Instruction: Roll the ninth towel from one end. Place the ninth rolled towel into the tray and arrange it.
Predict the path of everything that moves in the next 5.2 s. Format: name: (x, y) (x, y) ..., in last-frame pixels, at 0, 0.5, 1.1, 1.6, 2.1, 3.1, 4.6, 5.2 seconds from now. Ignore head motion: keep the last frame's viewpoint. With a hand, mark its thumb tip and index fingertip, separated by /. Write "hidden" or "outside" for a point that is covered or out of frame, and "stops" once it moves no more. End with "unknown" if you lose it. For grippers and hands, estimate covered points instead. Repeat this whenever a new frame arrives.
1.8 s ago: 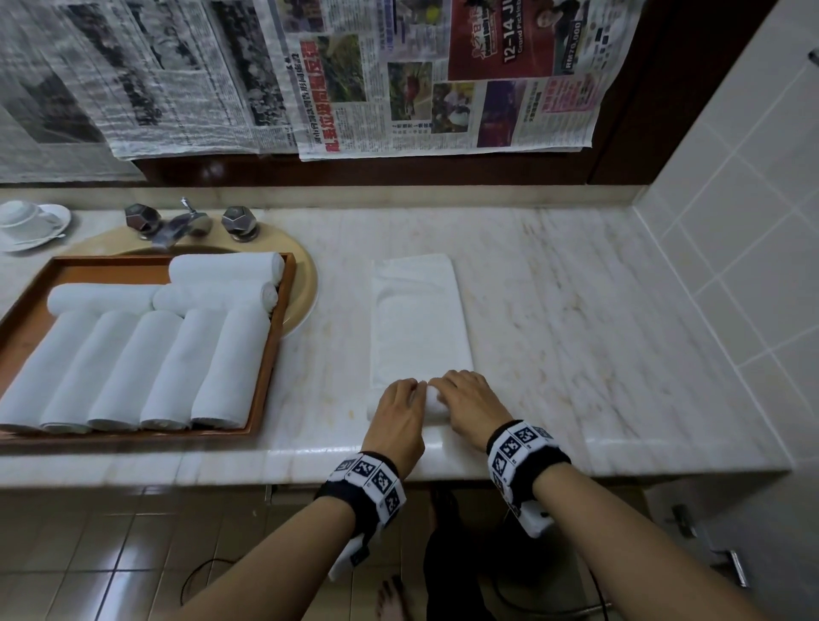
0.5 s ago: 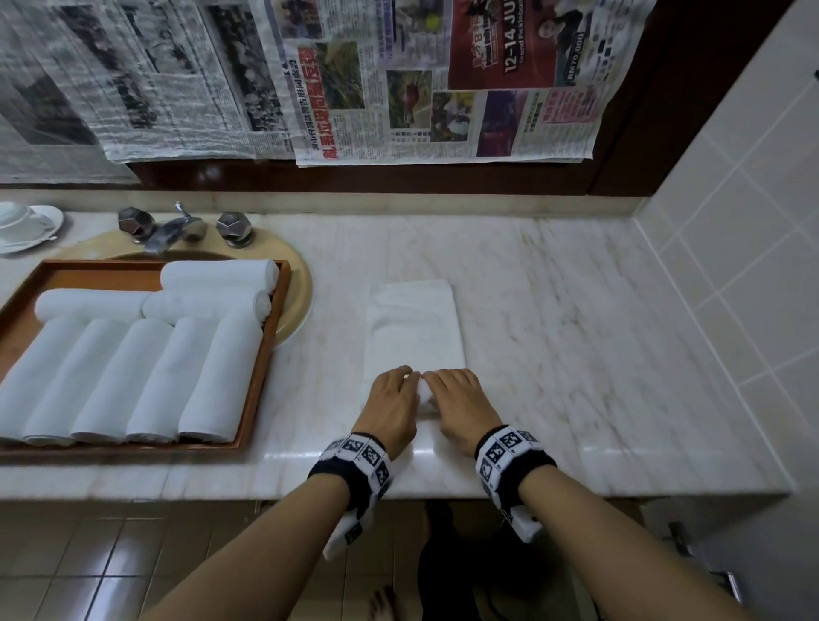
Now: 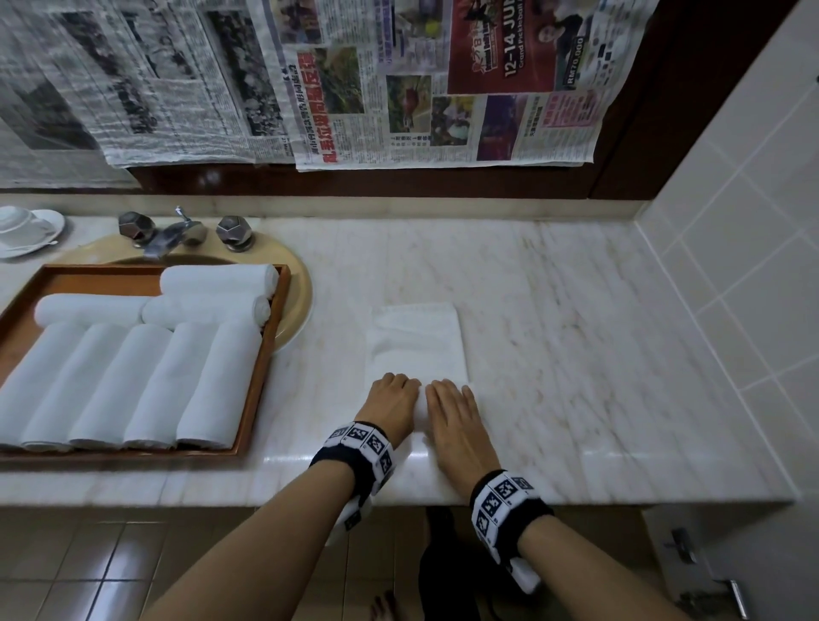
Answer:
white hand towel: (417, 366) (412, 367) (415, 355) (415, 351) (416, 346) (300, 301) (133, 283) (138, 296)
wooden tray of rolled towels: (128, 361) (128, 361) (128, 361) (128, 361) (128, 361) (128, 361) (130, 353) (154, 373)
left hand: (410, 398)/(418, 380) (397, 439)/(405, 391) (404, 382)/(408, 360) (407, 368)/(408, 328) (405, 354)/(407, 315) (295, 309)/(292, 270) (44, 282)/(37, 276) outside
right hand: (434, 434)/(431, 397) (432, 381)/(423, 374) (437, 409)/(426, 369) (434, 380)/(424, 338) (435, 363)/(424, 322) (285, 309)/(300, 277) (219, 309)/(269, 282) (248, 333)/(290, 341)

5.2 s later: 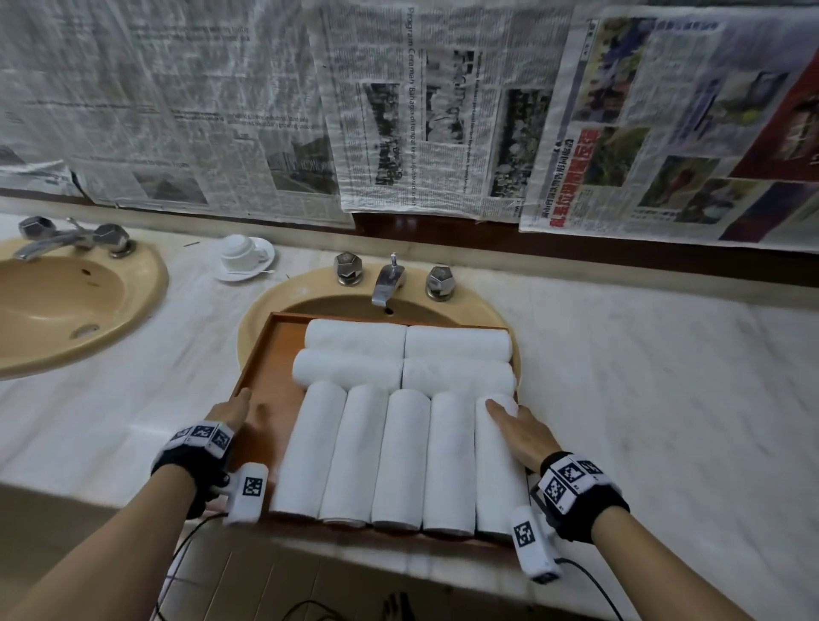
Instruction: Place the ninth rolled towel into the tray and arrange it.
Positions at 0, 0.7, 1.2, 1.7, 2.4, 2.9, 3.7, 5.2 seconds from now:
white hand towel: (356, 337) (593, 360) (678, 370) (692, 377) (692, 377) (692, 377) (692, 377) (683, 384)
wooden tray of rolled towels: (379, 420) (648, 455) (740, 465) (760, 473) (764, 472) (764, 472) (764, 472) (730, 479)
left hand: (250, 391)/(236, 413) (485, 412)/(474, 440) (572, 426)/(547, 446) (596, 433)/(559, 434) (713, 462)/(675, 422) (771, 491)/(749, 444) outside (606, 448)/(560, 448)
right hand: (493, 400)/(513, 408) outside/(794, 442) outside outside (755, 484)/(738, 442) (806, 494)/(776, 454) outside outside

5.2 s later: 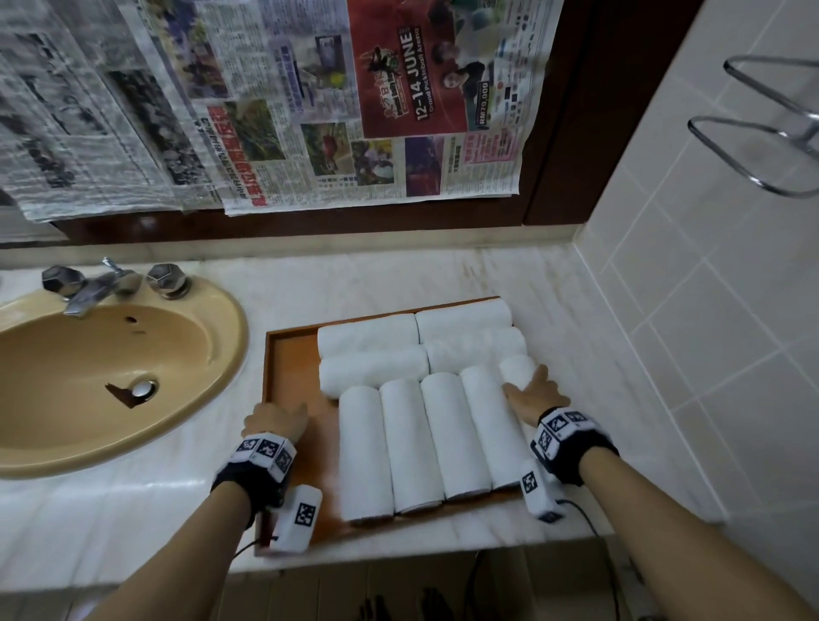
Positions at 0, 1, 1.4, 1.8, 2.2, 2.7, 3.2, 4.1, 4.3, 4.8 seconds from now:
white hand towel: (367, 335) (333, 392) (341, 449) stops
wooden tray of rolled towels: (398, 412) (400, 435) (421, 440) stops
left hand: (303, 410)/(271, 420) (309, 374)/(292, 397) (316, 427)/(307, 436) (358, 418)/(331, 433) (352, 410)/(325, 421) (371, 349)/(340, 355) (352, 348)/(337, 342) (352, 396)/(330, 369) (358, 409)/(330, 380) (343, 421)/(326, 408)
right hand: (505, 379)/(546, 365) (496, 375)/(497, 399) (479, 350)/(496, 357) (377, 427)/(390, 385) (377, 423)/(390, 384) (390, 367)/(388, 338) (388, 366)/(386, 333) (376, 419)/(388, 376) (377, 426)/(391, 385) (422, 437)/(435, 397)

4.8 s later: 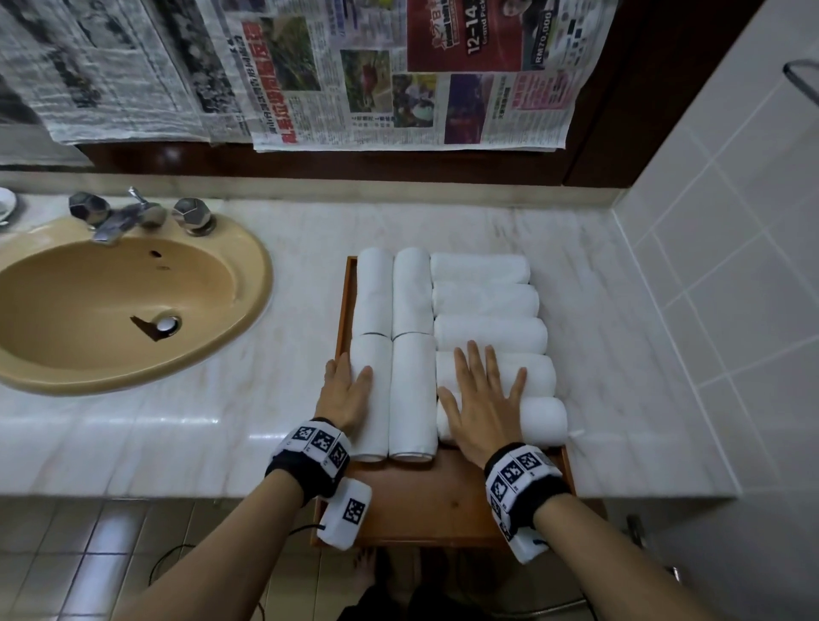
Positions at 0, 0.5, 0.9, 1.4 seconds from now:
white hand towel: (370, 396) (419, 361) (473, 315) (504, 296)
wooden tray of rolled towels: (444, 388) (483, 359) (529, 320) (560, 301)
left hand: (369, 366)/(351, 353) (413, 335)/(400, 336) (467, 290)/(449, 294) (497, 272)/(479, 274)
right hand: (446, 387)/(460, 351) (492, 349)/(498, 325) (544, 302)/(547, 283) (576, 277)/(575, 258)

